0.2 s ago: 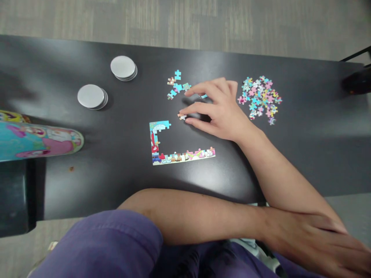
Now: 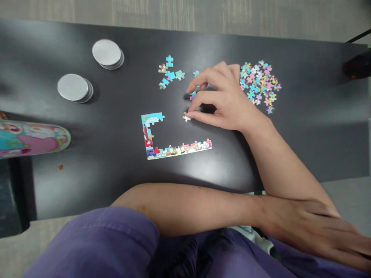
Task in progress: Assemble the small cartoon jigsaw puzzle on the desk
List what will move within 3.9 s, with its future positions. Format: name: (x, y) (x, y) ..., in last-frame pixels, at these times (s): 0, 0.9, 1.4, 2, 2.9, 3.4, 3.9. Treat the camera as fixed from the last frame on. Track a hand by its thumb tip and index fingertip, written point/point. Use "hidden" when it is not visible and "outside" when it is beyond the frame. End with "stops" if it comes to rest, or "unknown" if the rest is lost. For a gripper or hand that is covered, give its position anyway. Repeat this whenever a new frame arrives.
white and orange puzzle piece: (187, 117) (197, 124) (204, 126) (206, 136) (206, 138) (197, 128) (206, 134)
right hand: (184, 110)/(187, 112) (194, 127)/(198, 124) (206, 125)/(206, 128) (210, 134)/(206, 135) (209, 137)/(207, 135) (195, 129)/(197, 125) (205, 136)/(200, 130)

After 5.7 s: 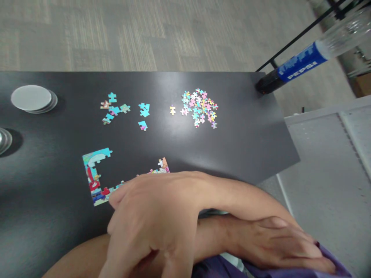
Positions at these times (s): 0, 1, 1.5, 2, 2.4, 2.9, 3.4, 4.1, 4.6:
white multicolored patterned puzzle piece: (197, 122) (197, 122) (197, 122) (197, 122) (187, 127) (148, 139) stops

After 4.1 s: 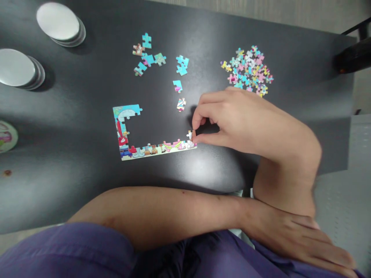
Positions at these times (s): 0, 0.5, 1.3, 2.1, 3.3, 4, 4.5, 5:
white and orange puzzle piece: (191, 135) (190, 138) (195, 130) hidden (202, 110) (196, 123) (192, 120) (193, 124)
white multicolored patterned puzzle piece: (181, 104) (181, 104) (181, 104) (184, 110) (189, 112) (189, 111) (189, 111) (191, 114)
left hand: (306, 248)/outside (308, 249)/outside (300, 247)/outside (304, 248)/(342, 277) (305, 245)/(339, 276) (306, 246)/outside (307, 248)/(343, 277) (308, 246)/outside
right hand: (197, 132)/(196, 132) (199, 135)/(192, 137) (201, 131)/(198, 134) (183, 104)/(191, 110) (194, 114)/(188, 110) (203, 124)/(203, 123) (198, 123)/(202, 119) (198, 116)/(194, 112)

